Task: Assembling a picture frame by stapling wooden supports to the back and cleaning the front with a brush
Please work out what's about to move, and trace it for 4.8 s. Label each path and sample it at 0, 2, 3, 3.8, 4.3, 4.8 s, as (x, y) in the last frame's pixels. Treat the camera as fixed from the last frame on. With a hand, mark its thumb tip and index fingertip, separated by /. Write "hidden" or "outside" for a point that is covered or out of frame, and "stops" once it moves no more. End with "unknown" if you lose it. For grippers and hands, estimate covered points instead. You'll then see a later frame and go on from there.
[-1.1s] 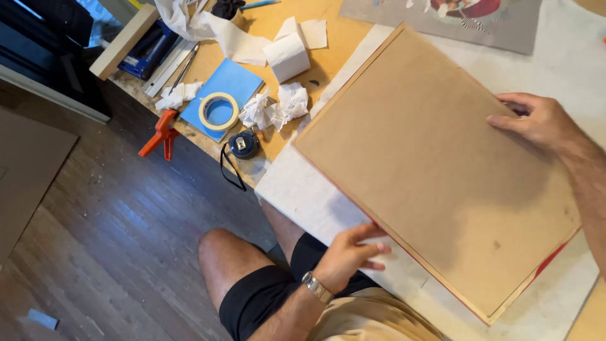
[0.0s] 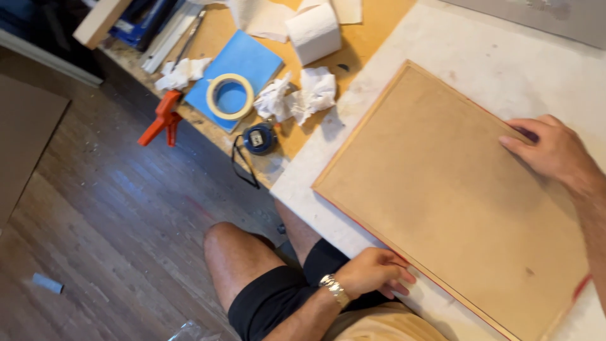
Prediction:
wooden picture frame with backing board: (459, 204) (456, 166) stops
blue staple gun: (142, 21) (155, 3) (383, 248) (451, 221) (372, 182) (369, 178)
wooden block: (102, 19) outside (413, 211) (335, 119) (282, 111) (252, 84)
left hand: (405, 273)/(407, 270) (165, 37)/(126, 9) (461, 245)/(510, 285) (349, 124)/(341, 117) (344, 175)/(318, 133) (339, 175)/(315, 131)
right hand: (505, 142)/(508, 125) (447, 214)/(448, 196) (451, 266)/(435, 267) (458, 236)/(441, 217) (388, 201)/(379, 173) (371, 198)/(386, 179)

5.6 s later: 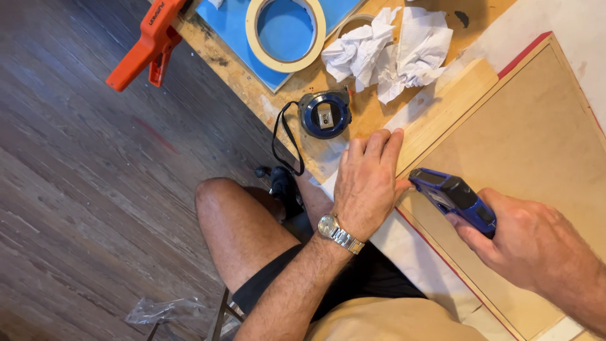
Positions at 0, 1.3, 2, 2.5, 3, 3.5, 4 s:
blue staple gun: (454, 201) outside (598, 88) (596, 88) outside (605, 245) outside
wooden block: (440, 114) (484, 79) (506, 41) (502, 45) (484, 57) (485, 49) outside
left hand: (411, 188)/(400, 130) (445, 122)/(438, 94) (521, 80)/(509, 30) (518, 82)/(508, 31) (515, 31)/(505, 25) (463, 89)/(441, 62) outside
right hand: (458, 224)/(486, 220) (584, 149)/(598, 147) (581, 102)/outside (575, 94)/(599, 96) (587, 217)/(601, 227) (574, 238)/(573, 227) outside

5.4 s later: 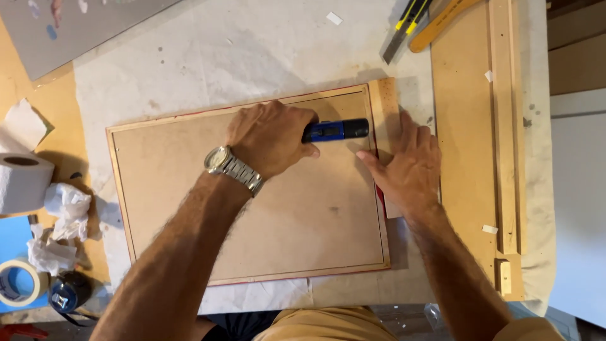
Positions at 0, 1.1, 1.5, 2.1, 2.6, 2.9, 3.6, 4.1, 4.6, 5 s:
blue staple gun: (327, 131) (334, 115) (335, 118) (347, 118) (344, 117) (325, 141) (357, 259) (362, 254) stops
wooden block: (388, 142) (386, 144) (385, 144) (386, 145) (386, 146) (388, 149) (395, 219) stops
left hand: (312, 151)/(308, 134) (347, 125)/(335, 110) (346, 127)/(336, 110) (350, 127)/(339, 110) (348, 131)/(333, 114) (337, 156)/(318, 144) (361, 280)/(347, 250) (371, 276)/(356, 248) (370, 276)/(355, 253) (371, 279)/(354, 253)
right hand: (357, 152)/(404, 112) (360, 136)/(396, 92) (360, 136)/(396, 92) (357, 136)/(396, 93) (356, 140)/(395, 93) (357, 140)/(395, 108) (384, 254)/(413, 196) stops

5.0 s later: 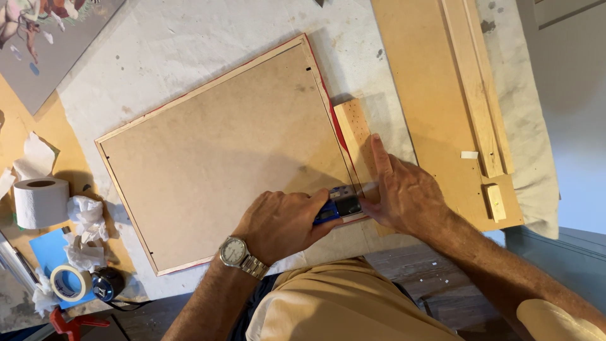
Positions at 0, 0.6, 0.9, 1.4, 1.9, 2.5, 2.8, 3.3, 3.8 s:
blue staple gun: (334, 207) (338, 206) (342, 206) (335, 206) (215, 276) (198, 284) (165, 296) outside (168, 322)
wooden block: (363, 161) (359, 161) (359, 161) (363, 165) (362, 172) (358, 175) (366, 165) (237, 185) (166, 94)
left hand: (334, 222)/(319, 203) (338, 224)/(321, 208) (339, 224)/(322, 208) (338, 226)/(325, 199) (209, 296)/(213, 285) (192, 303)/(194, 290) (153, 319)/(177, 307) outside (128, 340)/(173, 314)
right hand: (363, 201)/(376, 137) (370, 201)/(372, 134) (371, 199)/(370, 136) (368, 208)/(375, 139) (351, 195)/(378, 130) (349, 195)/(378, 133) (369, 185)/(386, 139) (276, 194)/(255, 158) (192, 96)/(172, 73)

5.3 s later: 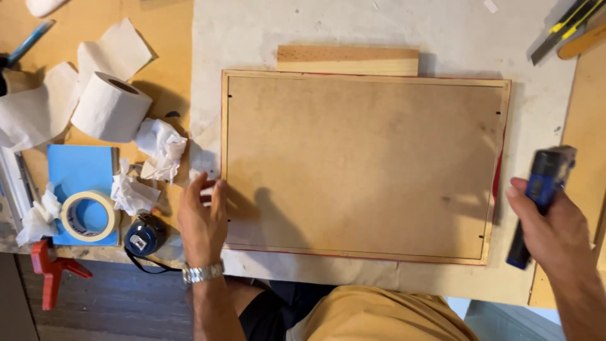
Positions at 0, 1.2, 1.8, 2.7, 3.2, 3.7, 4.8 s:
blue staple gun: (540, 204) (487, 160) (414, 110) (402, 92) (397, 184) (302, 144) (506, 224)
wooden block: (347, 61) (348, 50) (361, 54) (359, 57) (320, 69) (292, 82) (280, 88)
left hand: (221, 182)/(206, 172) (344, 89)/(331, 44) (365, 73)/(351, 41) (340, 63)/(349, 50) (320, 96)/(310, 61) (283, 110)/(279, 74) (264, 106)/(248, 100)
right hand: (513, 188)/(516, 182) (471, 160)/(481, 155) (401, 99)/(422, 89) (389, 71)/(405, 77) (386, 168)/(403, 158) (285, 127)/(303, 123) (507, 199)/(515, 193)

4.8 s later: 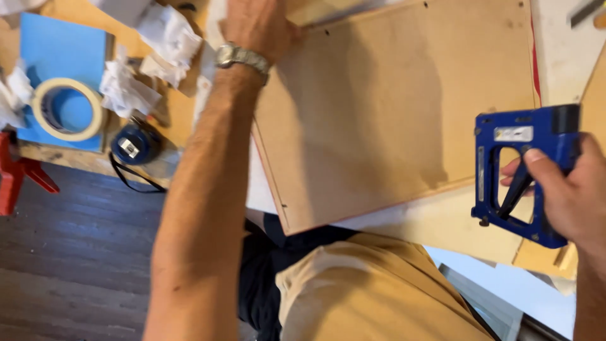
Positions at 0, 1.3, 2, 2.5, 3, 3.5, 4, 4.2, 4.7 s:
blue staple gun: (524, 175) (377, 157) (386, 165) (379, 165) (496, 98) (468, 139) (466, 138) (468, 137) (523, 73)
wooden block: (308, 11) (399, 216) (395, 221) (391, 218) (409, 218) (448, 199) (450, 200) stops
left hand: (289, 27)/(273, 14) (377, 237)/(358, 193) (375, 236)/(361, 204) (377, 236)/(361, 200) (395, 231)/(386, 217) (432, 216)/(429, 185) (433, 214)/(432, 183) stops
right hand: (532, 149)/(539, 146) (381, 164)/(373, 171) (395, 181)/(387, 176) (385, 178)/(385, 174) (501, 117)/(489, 123) (470, 153)/(465, 155) (470, 149)/(465, 149) (470, 150)/(472, 147) (539, 74)/(522, 70)

